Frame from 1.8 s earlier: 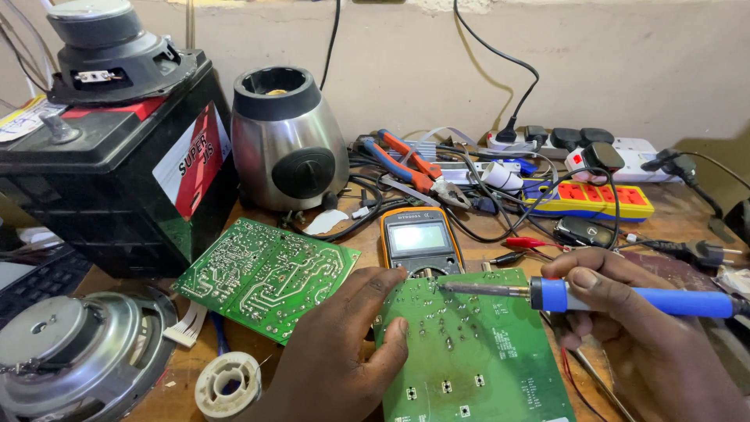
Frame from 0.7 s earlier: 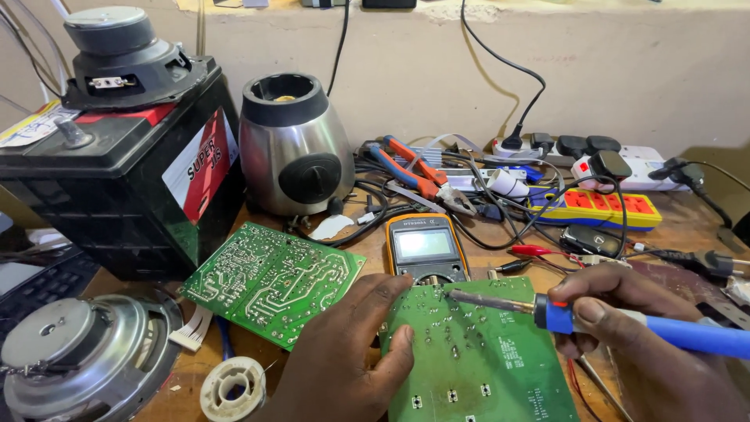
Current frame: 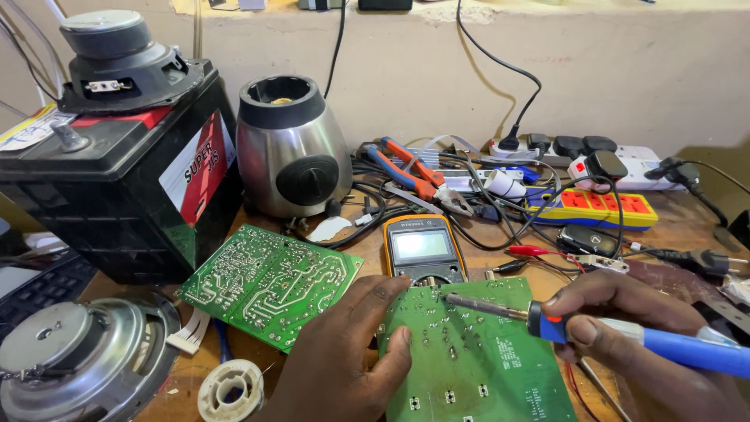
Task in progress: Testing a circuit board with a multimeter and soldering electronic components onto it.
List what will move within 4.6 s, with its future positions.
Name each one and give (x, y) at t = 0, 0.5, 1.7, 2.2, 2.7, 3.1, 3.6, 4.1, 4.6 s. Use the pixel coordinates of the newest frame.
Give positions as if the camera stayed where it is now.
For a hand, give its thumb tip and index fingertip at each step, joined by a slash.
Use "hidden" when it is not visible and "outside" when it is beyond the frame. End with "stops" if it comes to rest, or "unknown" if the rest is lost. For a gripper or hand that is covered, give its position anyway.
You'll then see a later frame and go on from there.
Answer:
blue soldering iron: (598, 332) (599, 337) (598, 349) (597, 326) (597, 320) (599, 318) (596, 314) stops
right hand: (576, 326)/(551, 316) (573, 336)/(554, 326) (557, 356)/(551, 365) (574, 325)/(552, 324) (577, 305)/(549, 305) (580, 294)/(548, 296) (585, 285)/(548, 292) stops

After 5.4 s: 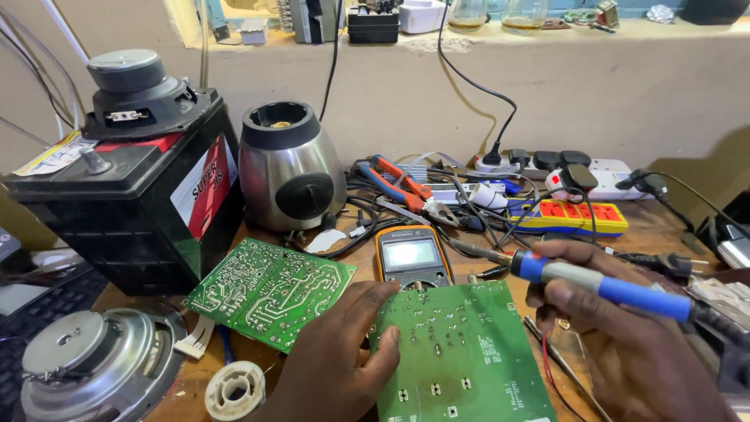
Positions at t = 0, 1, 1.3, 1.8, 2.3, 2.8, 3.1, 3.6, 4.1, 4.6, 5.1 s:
blue soldering iron: (571, 277) (569, 301) (569, 313) (574, 312) (576, 312) (578, 310) (577, 312) (576, 314) (576, 313) (576, 314) (596, 297)
right hand: (557, 284)/(536, 252) (567, 291)/(546, 297) (563, 313)/(536, 306) (568, 314)/(543, 308) (574, 309)/(549, 305) (571, 309)/(548, 301) (571, 312)/(546, 305) (570, 312)/(545, 307) (569, 312)/(544, 306) (566, 312)/(543, 306) (594, 289)/(565, 279)

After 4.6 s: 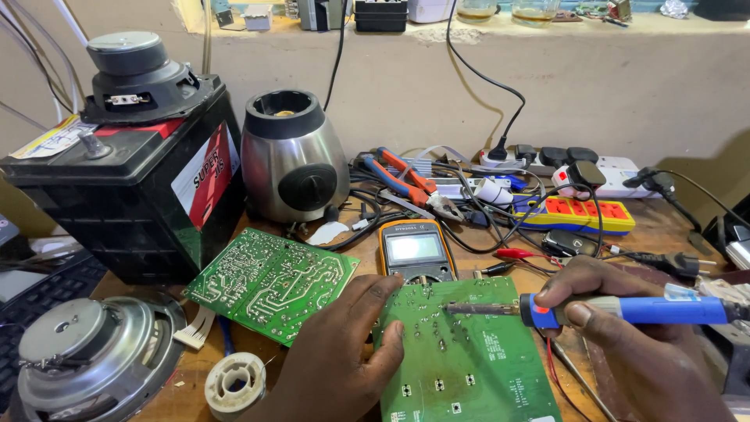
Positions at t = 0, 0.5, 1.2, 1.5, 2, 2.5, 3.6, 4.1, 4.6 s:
blue soldering iron: (585, 311) (605, 294) (589, 258) (632, 280) (624, 314) (617, 320) (611, 348) stops
right hand: (575, 308)/(551, 301) (604, 286)/(573, 275) (588, 263)/(562, 231) (587, 280)/(603, 258) (606, 314)/(603, 297) (593, 324)/(594, 307) (555, 350)/(582, 349) (558, 354)/(580, 351) (556, 346)/(583, 346)

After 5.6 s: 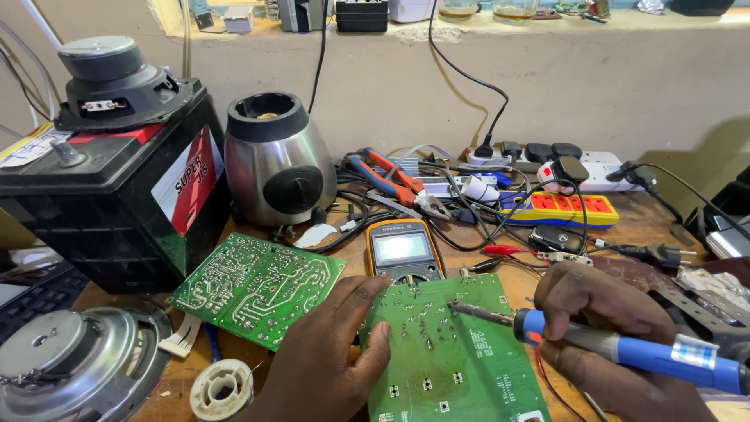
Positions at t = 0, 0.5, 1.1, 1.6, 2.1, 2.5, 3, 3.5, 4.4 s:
blue soldering iron: (592, 341) (592, 341) (591, 340) (593, 340) (594, 337) (595, 335) (592, 339) (591, 339) (657, 277)
right hand: (537, 340)/(563, 340) (536, 340)/(563, 341) (536, 340)/(563, 340) (540, 340)/(563, 339) (544, 339)/(567, 335) (541, 337)/(568, 335) (540, 339)/(561, 337) (539, 338)/(559, 339) (613, 261)/(628, 264)

